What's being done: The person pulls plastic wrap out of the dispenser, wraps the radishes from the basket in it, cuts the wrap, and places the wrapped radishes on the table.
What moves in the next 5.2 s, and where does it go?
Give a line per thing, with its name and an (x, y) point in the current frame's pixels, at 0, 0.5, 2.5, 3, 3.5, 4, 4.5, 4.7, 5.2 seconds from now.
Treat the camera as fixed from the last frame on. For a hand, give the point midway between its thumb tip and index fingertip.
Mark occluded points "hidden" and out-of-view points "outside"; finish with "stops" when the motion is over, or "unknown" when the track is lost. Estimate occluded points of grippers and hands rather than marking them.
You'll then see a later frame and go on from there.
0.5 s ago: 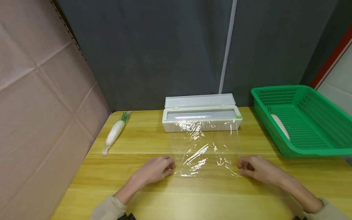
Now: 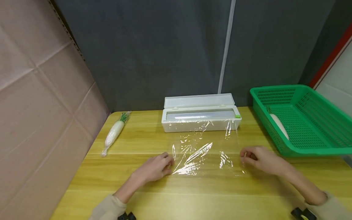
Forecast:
white radish with green top: (278, 125) (278, 125) hidden hidden hidden (280, 111) (280, 101) (274, 99) (253, 103)
right hand: (241, 160) (255, 127) unknown

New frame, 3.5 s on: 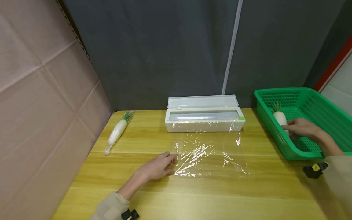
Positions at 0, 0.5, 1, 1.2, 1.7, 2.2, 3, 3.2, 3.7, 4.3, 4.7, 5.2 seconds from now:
white radish with green top: hidden (285, 113) (285, 103) (279, 101) (258, 105) (232, 117) (206, 139) (205, 143) (203, 146) (203, 145) (204, 143) (207, 142)

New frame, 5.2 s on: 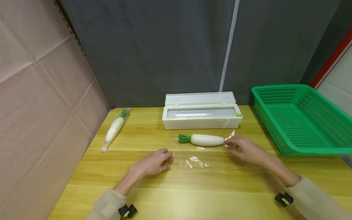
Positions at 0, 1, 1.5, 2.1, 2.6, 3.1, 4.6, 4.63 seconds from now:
clear plastic wrap sheet: (204, 149) (204, 148) (204, 147) (204, 143) (204, 140) (204, 136) stops
left hand: (171, 167) (166, 168) (167, 166) (165, 157) (166, 148) (168, 141) (172, 129) (172, 130)
right hand: (227, 149) (241, 169) (241, 163) (245, 157) (245, 150) (242, 139) (236, 130) (236, 130)

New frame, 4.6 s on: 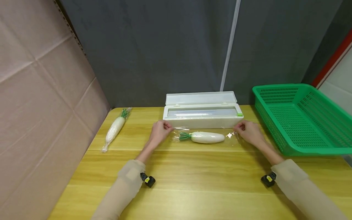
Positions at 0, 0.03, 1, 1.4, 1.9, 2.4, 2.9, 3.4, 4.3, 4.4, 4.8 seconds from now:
left hand: (172, 129) (172, 130) (172, 131) (172, 131) (169, 127) (178, 122) (190, 119) (208, 120) (236, 115) (237, 114) (239, 114)
right hand: (237, 129) (237, 129) (236, 130) (237, 129) (245, 123) (246, 113) (237, 115) stops

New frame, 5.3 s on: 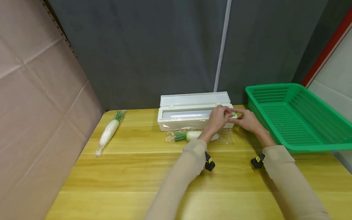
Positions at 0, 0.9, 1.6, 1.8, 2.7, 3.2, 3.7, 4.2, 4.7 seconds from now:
small green slide cutter: (233, 114) (232, 114) (221, 116) (219, 116) (197, 116) (187, 117) (177, 118) (166, 118) (164, 118)
left hand: (233, 114) (230, 114) (221, 115) (218, 115) (197, 117) (186, 117) (175, 117) (163, 117) (162, 117)

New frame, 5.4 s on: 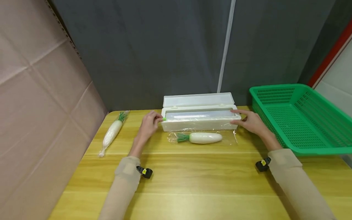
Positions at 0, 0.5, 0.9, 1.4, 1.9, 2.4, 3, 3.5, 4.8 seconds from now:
left hand: (161, 119) (162, 119) (164, 116) (174, 119) (175, 120) (174, 122) (175, 129) (174, 137) (176, 142)
right hand: (232, 116) (233, 116) (235, 116) (233, 119) (235, 120) (235, 120) (235, 124) (237, 132) (234, 140)

